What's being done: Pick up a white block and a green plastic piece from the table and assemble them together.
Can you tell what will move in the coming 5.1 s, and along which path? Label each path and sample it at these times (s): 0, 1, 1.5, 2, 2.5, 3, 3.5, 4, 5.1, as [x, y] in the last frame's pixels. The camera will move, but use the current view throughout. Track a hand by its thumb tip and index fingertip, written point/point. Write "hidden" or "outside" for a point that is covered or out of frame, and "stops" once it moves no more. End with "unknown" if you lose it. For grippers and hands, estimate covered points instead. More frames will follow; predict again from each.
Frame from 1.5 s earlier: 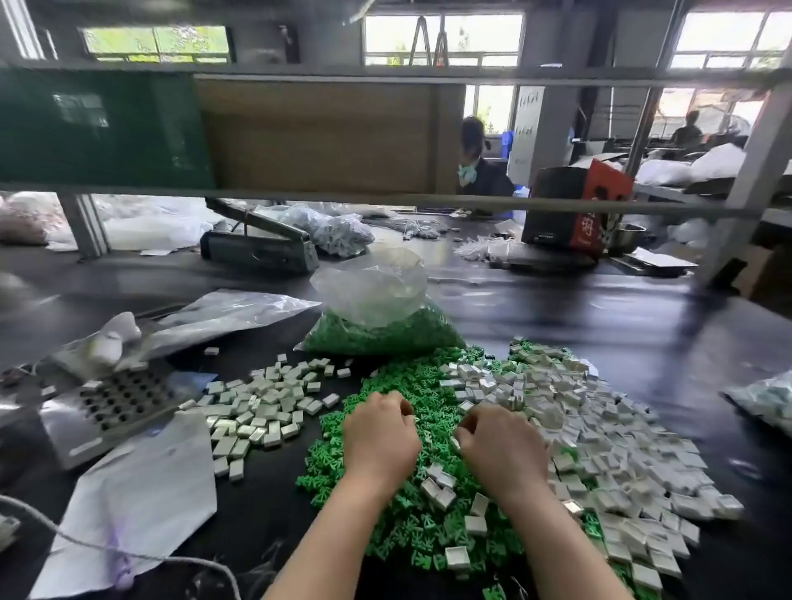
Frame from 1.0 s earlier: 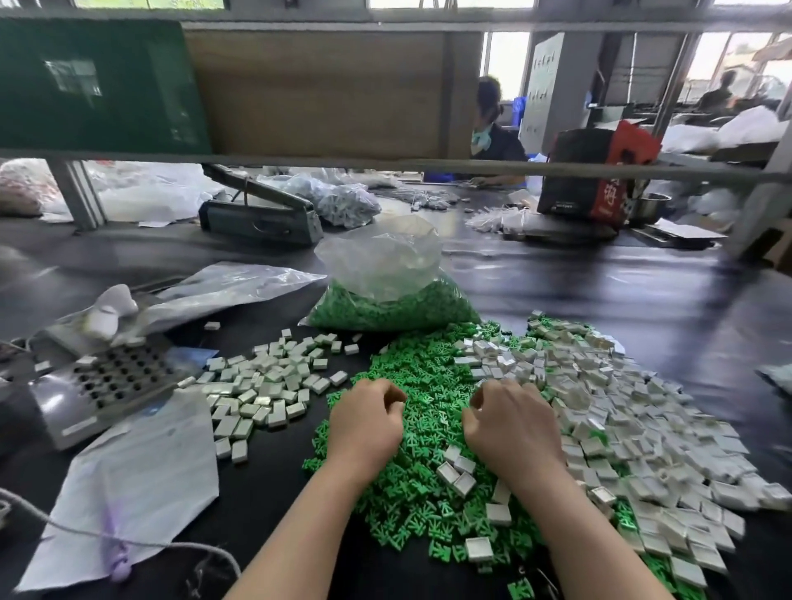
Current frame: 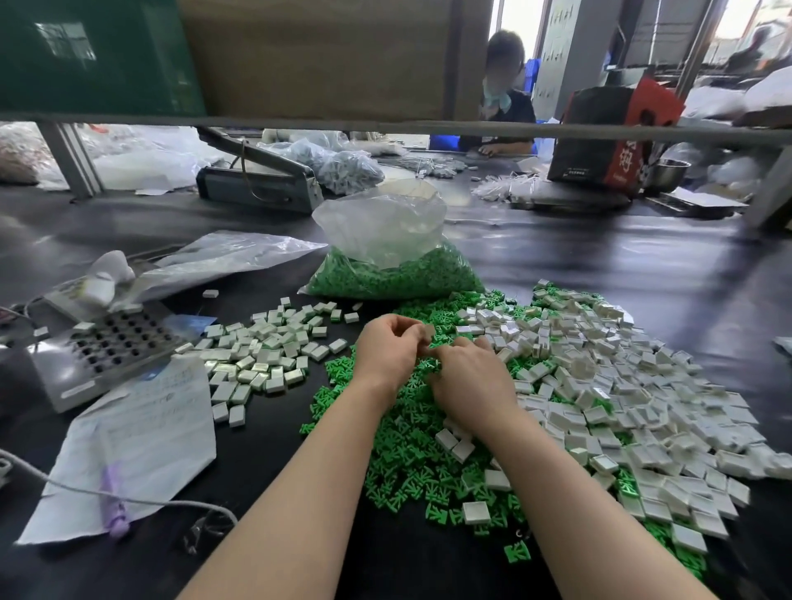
small white block: [436, 334] [435, 307] [441, 309] [432, 313] [440, 307] [435, 312] [441, 314] [442, 314] hidden
left hand: [424, 326]/[424, 331] [430, 307]/[429, 310] [434, 311]/[434, 308] [437, 325]/[436, 305] [437, 308]/[445, 311] [432, 310]/[438, 309] [437, 310]/[433, 305] [436, 310]/[432, 307] [442, 317]/[438, 326]
right hand: [425, 366]/[431, 348] [443, 340]/[433, 338] [447, 334]/[436, 327] [445, 326]/[444, 316] [456, 311]/[457, 304] [460, 310]/[462, 305] [459, 312]/[458, 306] [457, 311]/[457, 308] [453, 317]/[450, 330]

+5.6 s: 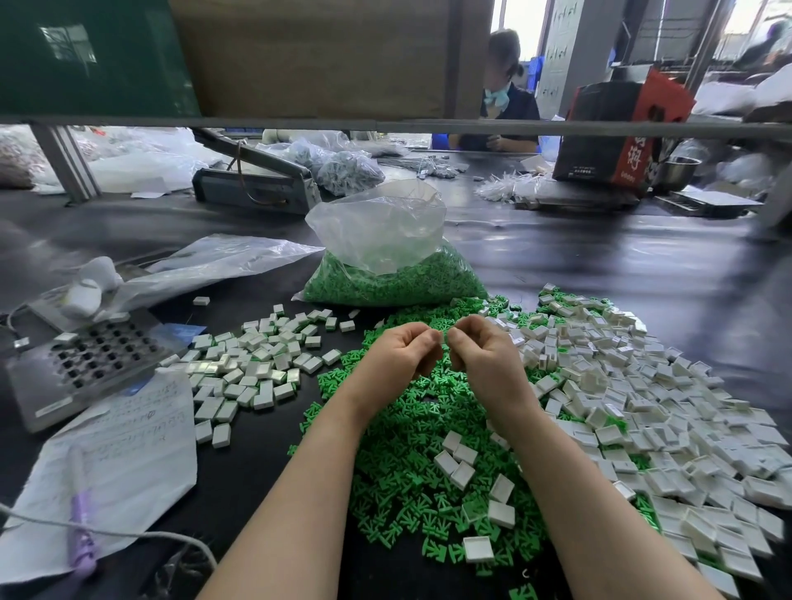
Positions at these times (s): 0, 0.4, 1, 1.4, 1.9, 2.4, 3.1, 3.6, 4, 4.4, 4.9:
small white block: hidden hidden [451, 335] hidden hidden hidden hidden hidden hidden [444, 345] [441, 350]
left hand: [437, 332]/[438, 357] [438, 334]/[445, 358] [445, 330]/[451, 355] [438, 335]/[441, 358] [439, 334]/[447, 356] [442, 332]/[453, 355] [440, 331]/[449, 356] [444, 333]/[453, 354] [441, 334]/[455, 352] [439, 341]/[445, 360] [436, 345]/[438, 365]
right hand: [449, 330]/[448, 345] [452, 333]/[454, 351] [453, 327]/[455, 348] [450, 334]/[450, 349] [453, 334]/[457, 357] [454, 332]/[454, 355] [470, 329]/[469, 351] [465, 324]/[466, 349] [453, 332]/[448, 348] [446, 342]/[453, 364] [444, 347]/[454, 373]

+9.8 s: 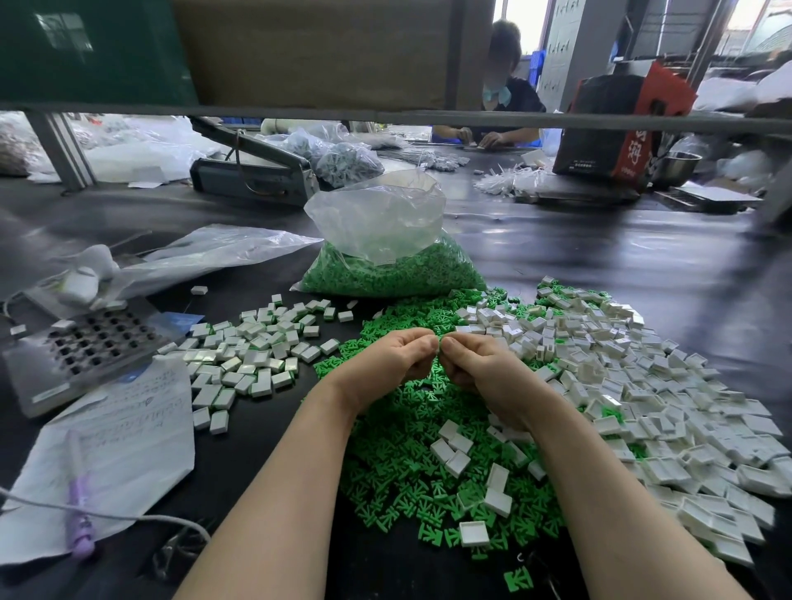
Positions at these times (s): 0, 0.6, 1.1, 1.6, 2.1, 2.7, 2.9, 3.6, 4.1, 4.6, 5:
green plastic piece: hidden [441, 333] [449, 330] [458, 328] [459, 327] [459, 329] [459, 329] [458, 329] hidden hidden hidden
left hand: [437, 340]/[435, 360] [437, 334]/[440, 339] [445, 332]/[451, 325] [449, 332]/[452, 323] [448, 330]/[451, 320] [447, 332]/[454, 320] [448, 331]/[454, 320] [449, 331]/[454, 320] [450, 330]/[454, 319] [449, 335]/[454, 326] [449, 337]/[457, 327]
right hand: [437, 342]/[443, 366] [442, 325]/[447, 358] [463, 308]/[432, 350] [462, 311]/[440, 342] [463, 310]/[445, 339] [461, 313]/[437, 343] [462, 314]/[437, 341] [462, 312]/[438, 343] [467, 303]/[438, 348] [458, 312]/[446, 348] [454, 313]/[446, 350]

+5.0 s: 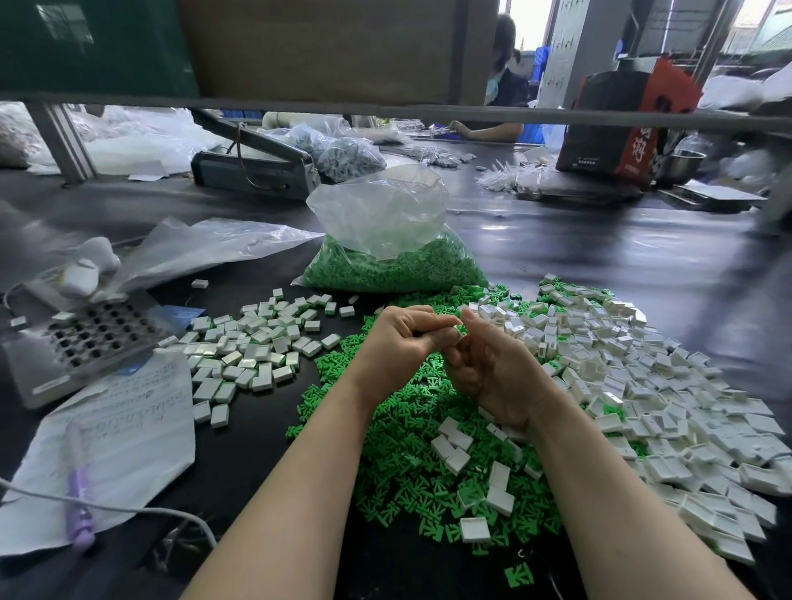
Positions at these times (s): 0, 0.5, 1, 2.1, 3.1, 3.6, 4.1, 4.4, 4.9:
small white block: [459, 327] [451, 320] [443, 314] hidden hidden [435, 327] [439, 332] [440, 337] [441, 337]
green plastic piece: hidden hidden [446, 317] hidden hidden [442, 329] [444, 333] stops
left hand: [451, 333]/[459, 323] [443, 323]/[444, 329] [437, 317]/[445, 317] [432, 313]/[437, 316] [430, 322]/[424, 338] [433, 323]/[425, 347] [433, 328]/[426, 348] [435, 334]/[425, 354] [435, 335]/[427, 354]
right hand: [457, 308]/[449, 345] [452, 310]/[456, 346] [450, 314]/[445, 342] [447, 323]/[443, 341] [436, 329]/[441, 358] [445, 328]/[442, 352] [444, 328]/[450, 357] [442, 336]/[452, 361] [444, 337]/[455, 362]

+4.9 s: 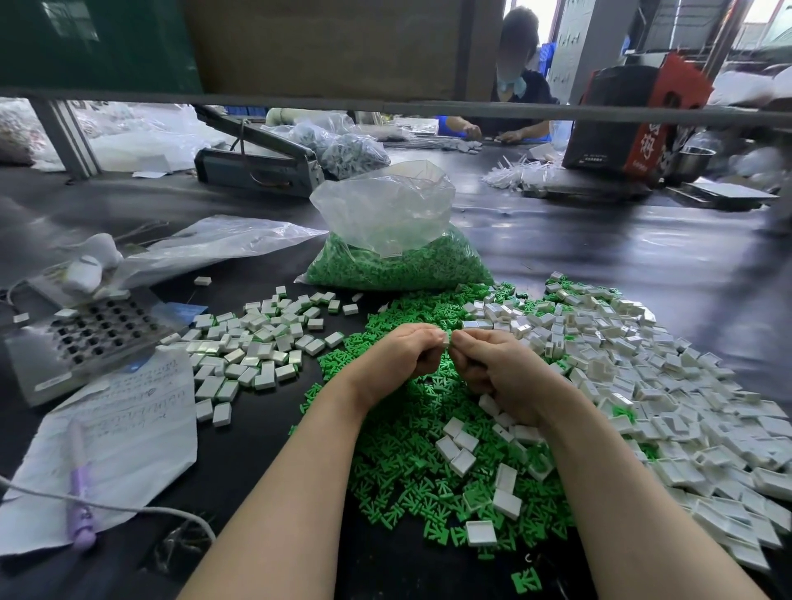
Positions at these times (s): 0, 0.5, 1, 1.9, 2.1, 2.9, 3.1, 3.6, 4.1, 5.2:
left hand: [441, 334]/[432, 353] [443, 336]/[435, 355] [443, 334]/[438, 354] [446, 330]/[445, 353] [449, 330]/[446, 350] [438, 324]/[434, 346] [439, 330]/[434, 350] [446, 332]/[450, 350] [448, 335]/[453, 358] [443, 334]/[452, 350]
right hand: [449, 336]/[461, 362] [447, 337]/[456, 363] [449, 331]/[454, 360] [451, 330]/[456, 358] [461, 318]/[459, 353] [447, 332]/[450, 351] [446, 334]/[453, 358] [447, 337]/[453, 359] [447, 339]/[452, 360] [449, 333]/[455, 357]

